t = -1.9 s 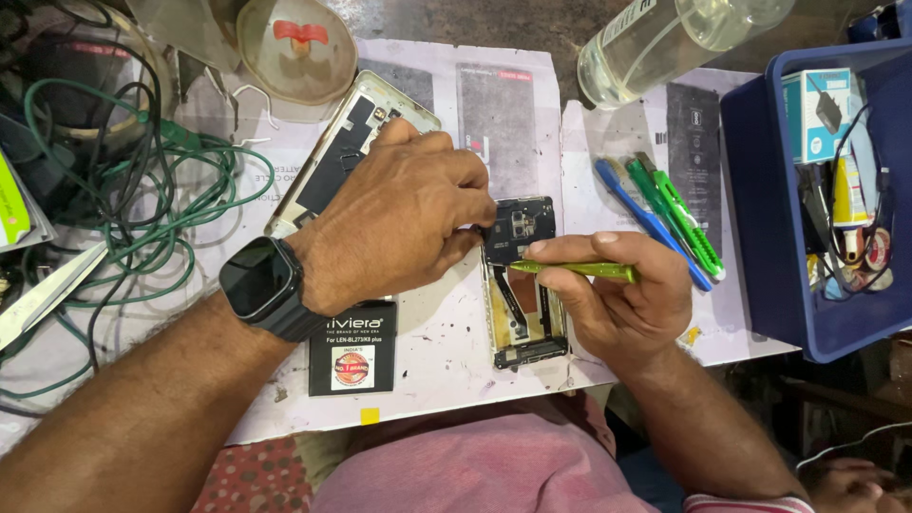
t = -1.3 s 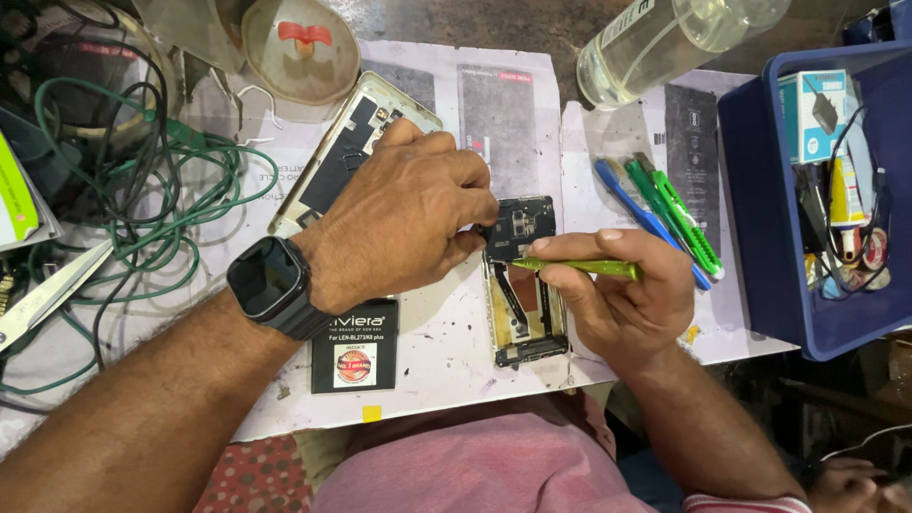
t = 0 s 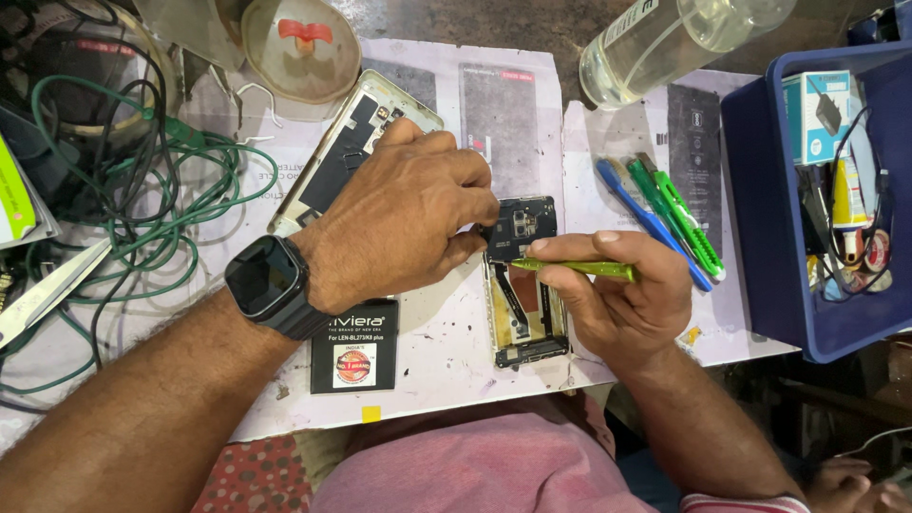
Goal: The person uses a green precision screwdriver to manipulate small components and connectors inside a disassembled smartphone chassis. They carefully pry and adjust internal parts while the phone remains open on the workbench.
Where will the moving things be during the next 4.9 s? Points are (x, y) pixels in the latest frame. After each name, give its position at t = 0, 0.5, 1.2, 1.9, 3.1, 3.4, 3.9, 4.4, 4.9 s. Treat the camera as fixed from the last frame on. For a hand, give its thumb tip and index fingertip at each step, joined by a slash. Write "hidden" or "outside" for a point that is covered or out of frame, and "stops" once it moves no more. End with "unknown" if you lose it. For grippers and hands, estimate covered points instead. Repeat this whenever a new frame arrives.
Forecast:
green precision screwdriver: (571, 266) (551, 273) (541, 271) (537, 262) (546, 263) (546, 267) (540, 270) (537, 273) (545, 273)
right hand: (553, 274)/(605, 238) (543, 285)/(585, 244) (532, 283)/(558, 243) (531, 270)/(557, 231) (527, 282)/(558, 234) (542, 280)/(561, 241) (527, 294)/(551, 249) (533, 276)/(552, 245) (539, 284)/(561, 252)

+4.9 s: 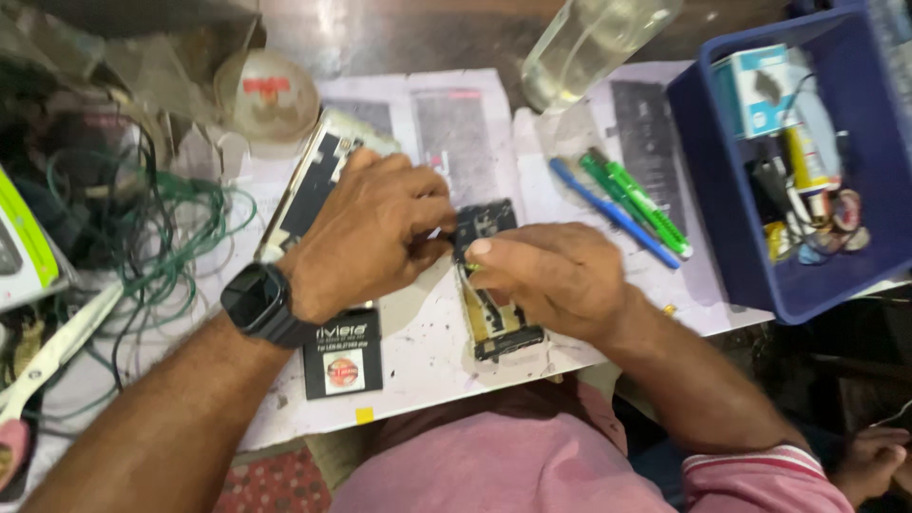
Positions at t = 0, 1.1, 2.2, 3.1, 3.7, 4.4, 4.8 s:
green precision screwdriver: (477, 266) hidden (458, 271) (474, 266) (482, 262) (491, 258) (465, 239)

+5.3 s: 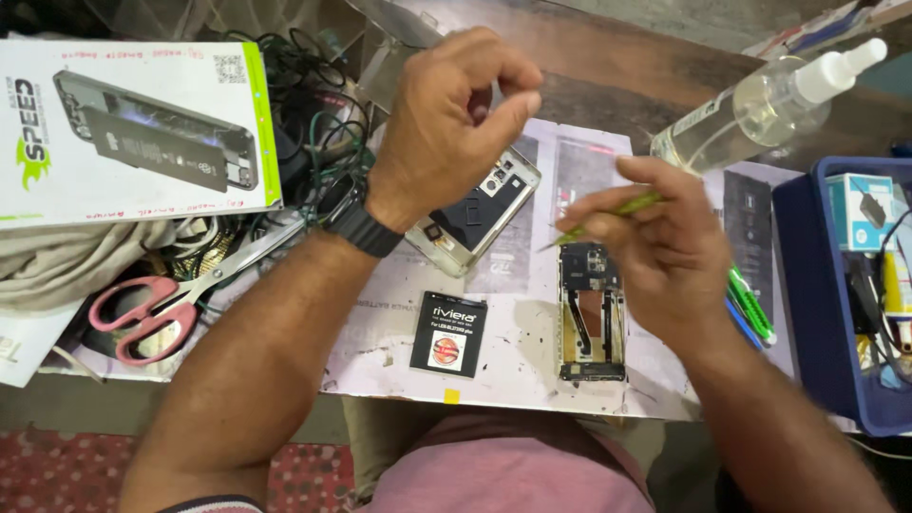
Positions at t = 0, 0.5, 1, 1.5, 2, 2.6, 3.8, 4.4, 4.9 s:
green precision screwdriver: (606, 218) (591, 153) (583, 124) (555, 143) (559, 147) (642, 167) (654, 175) (711, 207) (702, 202)
left hand: (529, 94)/(527, 86) (508, 53)/(505, 53) (499, 45)/(507, 74) (503, 43)/(506, 68) (517, 76)/(514, 94) (549, 213)/(558, 193) (570, 196)/(562, 184) (595, 202)/(585, 191) (595, 207)/(585, 197)
right hand: (595, 225)/(617, 169) (582, 151)/(608, 99) (567, 128)/(590, 74) (539, 146)/(557, 97) (548, 151)/(566, 98) (643, 162)/(675, 112) (646, 179)/(697, 131) (693, 213)/(784, 169) (677, 211)/(767, 159)

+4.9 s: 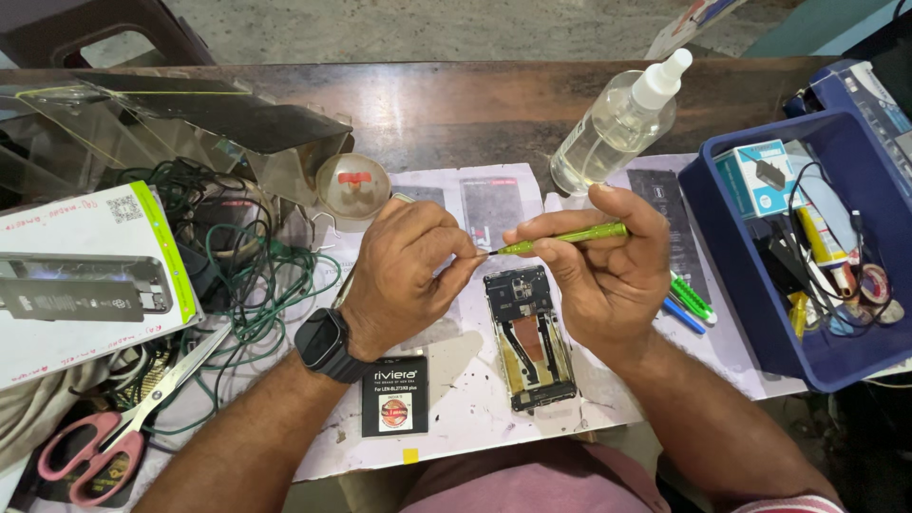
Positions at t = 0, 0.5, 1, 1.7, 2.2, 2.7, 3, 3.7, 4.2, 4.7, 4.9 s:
green precision screwdriver: (559, 239) (556, 239) (552, 236) (616, 285) (612, 287) (599, 260) (601, 256) (617, 255) (622, 248) (622, 242) (622, 238)
left hand: (481, 259)/(463, 256) (481, 259)/(460, 256) (476, 256)/(460, 258) (489, 326)/(493, 298) (484, 325)/(487, 293) (484, 320)/(476, 298) (483, 321)/(475, 297) (477, 325)/(460, 307) (485, 338)/(475, 316) (477, 354)/(477, 323) (473, 355)/(483, 316)
right hand: (546, 249)/(594, 192) (543, 244)/(589, 189) (538, 243)/(582, 191) (605, 287)/(651, 247) (603, 290)/(642, 244) (593, 270)/(629, 217) (594, 263)/(630, 213) (619, 255)/(661, 213) (620, 247)/(664, 203) (621, 242)/(662, 195) (620, 238)/(660, 197)

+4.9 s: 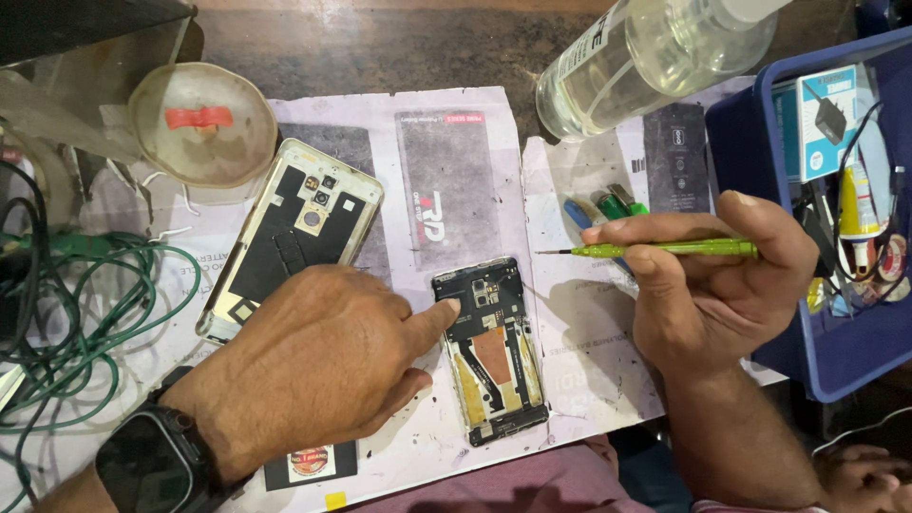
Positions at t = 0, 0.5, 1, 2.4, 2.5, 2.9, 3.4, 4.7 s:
green precision screwdriver: (650, 249) (642, 249) (645, 253) (633, 257) (631, 259) (597, 268) stops
right hand: (644, 244)/(730, 201) (636, 244)/(713, 200) (641, 251)/(727, 200) (624, 252)/(700, 206) (619, 256)/(695, 214) (584, 271)/(653, 230) stops

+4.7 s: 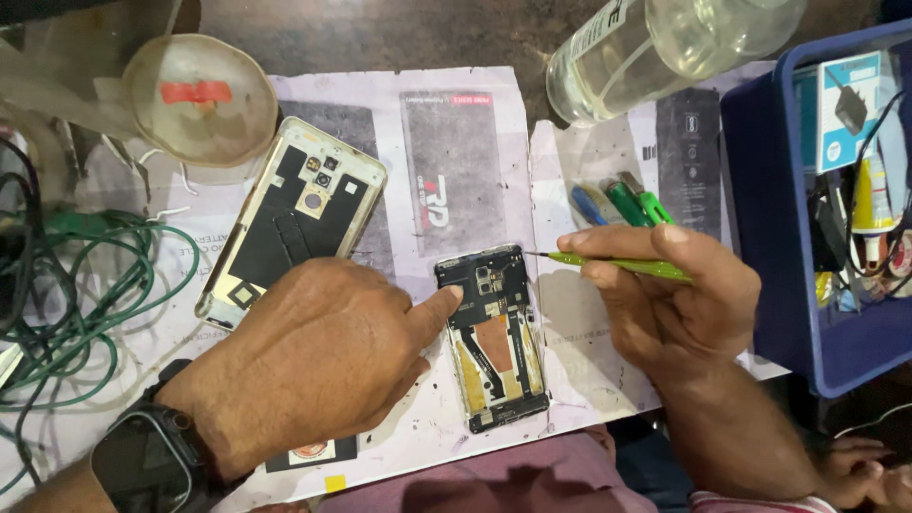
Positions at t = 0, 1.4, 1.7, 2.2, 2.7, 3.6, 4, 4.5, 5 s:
green precision screwdriver: (610, 264) (601, 262) (603, 265) (594, 274) (585, 269) (602, 269) (588, 255) (591, 249) (596, 248)
left hand: (413, 352)/(436, 299) (414, 365)/(438, 301) (420, 363)/(439, 304) (405, 378)/(446, 290) (402, 376)/(415, 331) (417, 377)/(447, 292) (416, 376)/(451, 282) stops
right hand: (594, 265)/(666, 225) (580, 266)/(651, 222) (586, 261)/(653, 207) (580, 276)/(617, 236) (590, 260)/(625, 228) (595, 259)/(631, 218) (561, 254)/(596, 221) (581, 243)/(600, 202) (572, 247)/(617, 201)

